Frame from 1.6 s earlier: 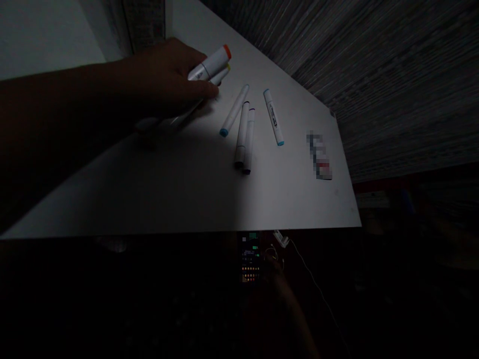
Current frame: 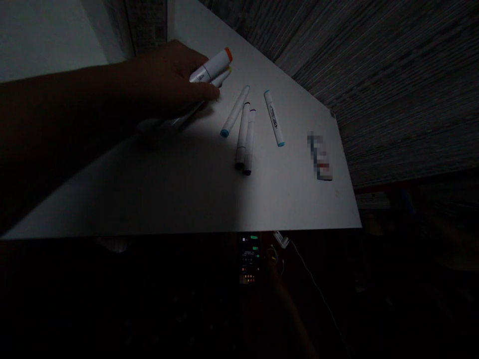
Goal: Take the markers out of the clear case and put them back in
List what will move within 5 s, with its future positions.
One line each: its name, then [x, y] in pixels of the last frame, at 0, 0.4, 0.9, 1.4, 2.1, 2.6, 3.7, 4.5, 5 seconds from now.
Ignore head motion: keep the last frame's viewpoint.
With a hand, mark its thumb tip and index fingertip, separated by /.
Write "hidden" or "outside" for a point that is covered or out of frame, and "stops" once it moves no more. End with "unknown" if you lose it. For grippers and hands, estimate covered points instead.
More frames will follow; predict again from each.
right hand: [257, 250]/[254, 245] [260, 251]/[256, 247] [261, 250]/[258, 249] [268, 266]/[257, 252] [260, 254]/[256, 250] [259, 252]/[257, 250] [258, 253]/[258, 250] [259, 258]/[257, 250] [257, 253]/[257, 250]

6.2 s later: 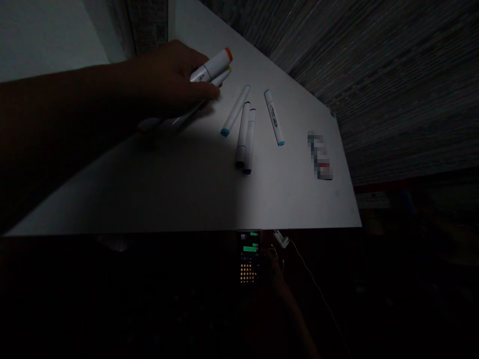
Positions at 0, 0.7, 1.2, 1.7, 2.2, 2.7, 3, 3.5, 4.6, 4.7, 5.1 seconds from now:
right hand: [261, 251]/[259, 246] [260, 252]/[257, 247] [259, 252]/[257, 246] [260, 252]/[257, 246] [259, 252]/[257, 247] [259, 252]/[257, 247] [260, 252]/[258, 246] [259, 252]/[256, 246] [260, 251]/[257, 250] [260, 251]/[257, 250] [259, 240]/[258, 244]

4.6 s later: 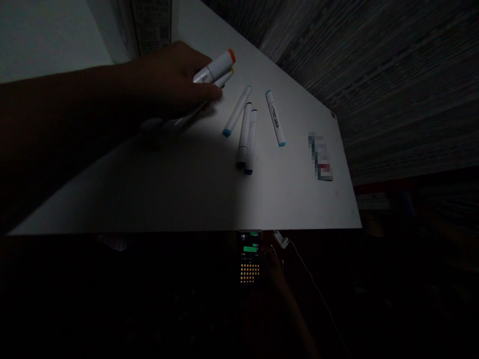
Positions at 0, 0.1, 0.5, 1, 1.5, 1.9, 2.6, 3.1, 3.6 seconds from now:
right hand: [260, 251]/[257, 250] [260, 251]/[257, 251] [259, 240]/[258, 244] [257, 237]/[257, 242] [255, 238]/[255, 241] [252, 239]/[253, 233] unknown

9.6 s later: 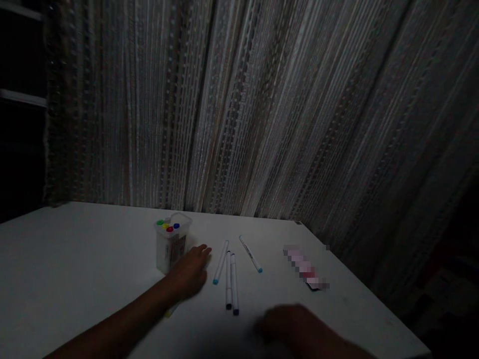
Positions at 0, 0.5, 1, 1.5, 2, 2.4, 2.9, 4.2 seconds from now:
clear plastic marker case: [173, 243] [171, 243] [176, 240] [176, 239] [178, 240] [180, 239] stops
white marker with yellow ends: [184, 290] [184, 290] [184, 290] [184, 290] [184, 290] [187, 290] [196, 246] hidden
left hand: [200, 271]/[211, 250] [176, 228]/[175, 211] [178, 237]/[161, 213] [181, 240]/[174, 224] [182, 242]/[176, 228] stops
right hand: [269, 324]/[264, 310] [225, 241]/[232, 237] [224, 249]/[228, 248] [228, 250]/[226, 252] [216, 259]/[219, 250] [205, 276]/[196, 268] [205, 255]/[198, 250] [203, 253]/[195, 245]

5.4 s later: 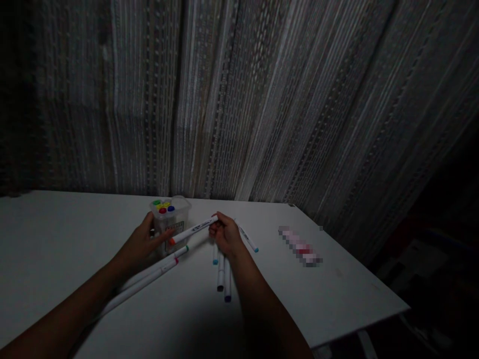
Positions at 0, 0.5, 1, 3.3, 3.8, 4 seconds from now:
clear plastic marker case: [171, 224] [174, 224] [172, 225] [190, 224] [197, 221] [195, 222]
white marker with orange ends: [195, 229] [206, 190] [169, 201] [206, 218] stops
white marker with green ends: [154, 268] [154, 268] [154, 268] [157, 272] [153, 254] [154, 232]
left hand: [176, 228]/[169, 216] [173, 227]/[170, 212] [172, 228]/[168, 211] [169, 272]/[156, 268] [167, 246]/[153, 253] [162, 226]/[156, 230]
right hand: [217, 212]/[215, 218] [231, 179]/[232, 186] [168, 188]/[168, 194] [183, 240]/[196, 224] [190, 235]/[204, 223] [188, 237]/[202, 223]

